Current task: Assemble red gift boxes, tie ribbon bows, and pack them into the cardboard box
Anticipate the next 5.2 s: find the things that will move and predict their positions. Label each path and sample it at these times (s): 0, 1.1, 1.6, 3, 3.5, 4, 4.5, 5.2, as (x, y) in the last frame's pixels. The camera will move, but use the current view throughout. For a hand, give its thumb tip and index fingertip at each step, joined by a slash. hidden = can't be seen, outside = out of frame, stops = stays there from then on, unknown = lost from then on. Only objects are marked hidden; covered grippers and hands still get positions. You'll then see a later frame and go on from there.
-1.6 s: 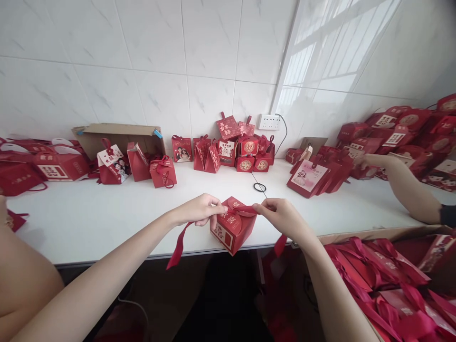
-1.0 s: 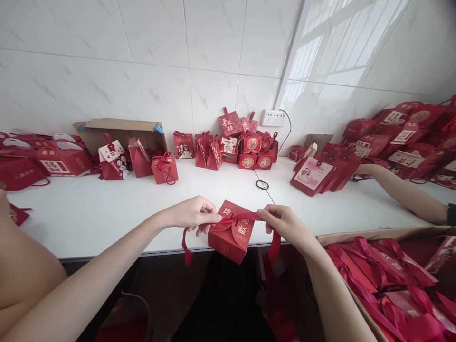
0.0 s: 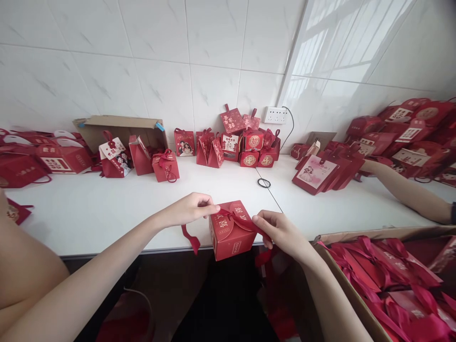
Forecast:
red gift box with ribbon: (232, 230) (230, 239) (233, 241) (227, 241) stops
left hand: (222, 210)/(208, 216) (217, 221)/(199, 231) (220, 217)/(206, 234) (225, 209)/(227, 217) (228, 200)/(224, 203) (234, 199)/(229, 202) (221, 216)/(223, 216) (223, 208)/(220, 222)
right hand: (251, 216)/(259, 231) (251, 227)/(261, 238) (246, 221)/(246, 229) (230, 214)/(223, 215) (226, 213)/(239, 210) (223, 216)/(234, 215) (227, 212)/(238, 213) (230, 212)/(233, 214)

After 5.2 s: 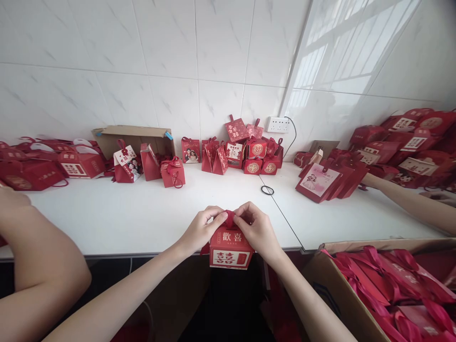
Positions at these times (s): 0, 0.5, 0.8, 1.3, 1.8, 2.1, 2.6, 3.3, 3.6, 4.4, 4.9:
left hand: (228, 212)/(225, 226) (228, 209)/(227, 217) (233, 213)/(228, 217) (233, 209)/(230, 216) (226, 203)/(223, 213) (227, 212)/(222, 222) (222, 218)/(222, 223) (218, 221)/(214, 229) (221, 224)/(215, 232) (228, 226)/(233, 222) (229, 222)/(233, 221)
right hand: (234, 216)/(237, 219) (236, 216)/(238, 218) (237, 217)/(237, 219) (237, 222)/(235, 222) (249, 219)/(244, 225) (256, 224)/(249, 229) (258, 231)/(246, 237) (264, 231)/(253, 239) (241, 211)/(241, 217) (230, 207)/(231, 214) (235, 201)/(238, 203)

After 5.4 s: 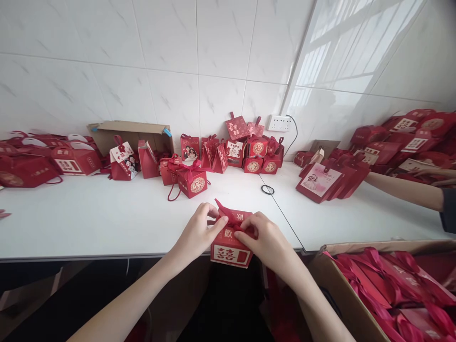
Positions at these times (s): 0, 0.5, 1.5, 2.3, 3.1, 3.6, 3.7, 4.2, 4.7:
red gift box with ribbon: (232, 240) (232, 235) (231, 233) (228, 225) (228, 216) (230, 229) (231, 231) (232, 234) (229, 235)
left hand: (225, 216)/(219, 220) (222, 214)/(214, 225) (219, 215)/(211, 224) (217, 218)/(212, 197) (221, 209)/(227, 203) (220, 211)/(225, 215) (222, 211)/(226, 217) (217, 211)/(218, 210) (223, 221)/(225, 215)
right hand: (239, 232)/(242, 234) (244, 224)/(243, 220) (247, 215)/(248, 219) (238, 246)/(231, 233) (221, 225)/(222, 240) (240, 249)/(243, 271) (235, 256)/(237, 279) (245, 226)/(244, 227) (235, 218)/(228, 218)

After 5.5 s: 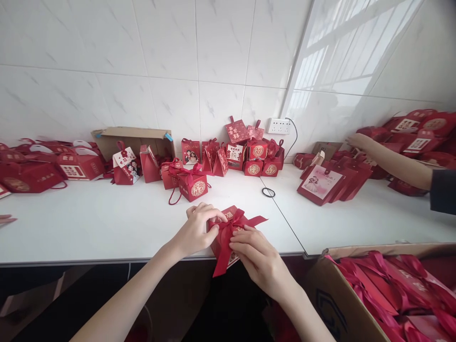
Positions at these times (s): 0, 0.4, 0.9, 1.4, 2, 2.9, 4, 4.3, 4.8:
left hand: (216, 226)/(225, 226) (232, 219)/(231, 221) (232, 225)/(231, 225) (232, 224)/(232, 225) (221, 206)/(212, 220) (221, 217)/(219, 220) (219, 220)/(216, 224) stops
right hand: (238, 252)/(226, 247) (233, 256)/(224, 248) (259, 215)/(262, 231) (264, 217)/(265, 228) (237, 211)/(248, 222) (245, 227)/(249, 241) (248, 225)/(252, 238) (252, 225)/(256, 238) (225, 251)/(227, 240)

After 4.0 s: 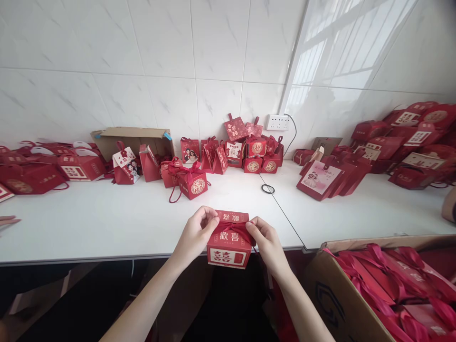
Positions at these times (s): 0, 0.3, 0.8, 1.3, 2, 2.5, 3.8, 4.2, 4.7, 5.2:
left hand: (219, 216)/(216, 220) (217, 219)/(216, 223) (220, 219)/(218, 221) (221, 220)/(219, 223) (218, 218)/(218, 223) (234, 223)/(226, 227) (235, 222)/(235, 216) (238, 224)/(236, 227) stops
right hand: (247, 220)/(252, 234) (251, 220)/(255, 233) (224, 246)/(226, 236) (234, 251)/(228, 255) (236, 254)/(232, 257) (237, 252)/(235, 255) (237, 249)/(236, 256) (233, 260)/(222, 261) (266, 239)/(261, 231) (259, 241)/(268, 260)

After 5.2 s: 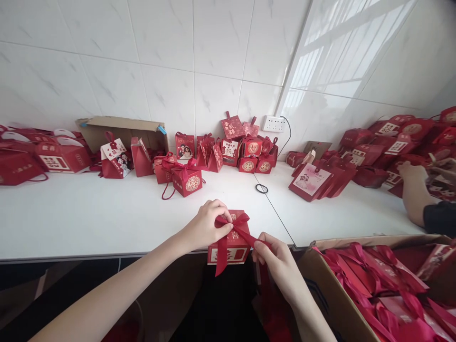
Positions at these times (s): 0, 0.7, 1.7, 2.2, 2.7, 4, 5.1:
red gift box with ribbon: (229, 238) (230, 239) (229, 237) (232, 238) (233, 237) (306, 257) outside
left hand: (231, 224)/(230, 226) (233, 224)/(231, 226) (222, 210)/(218, 209) (218, 213)/(217, 216) (218, 213)/(216, 214) (308, 283)/(315, 295) (285, 239)/(281, 225)
right hand: (254, 240)/(262, 259) (266, 238)/(271, 255) (242, 211)/(258, 228) (248, 215)/(256, 232) (249, 215)/(254, 232) (298, 274)/(359, 243) outside

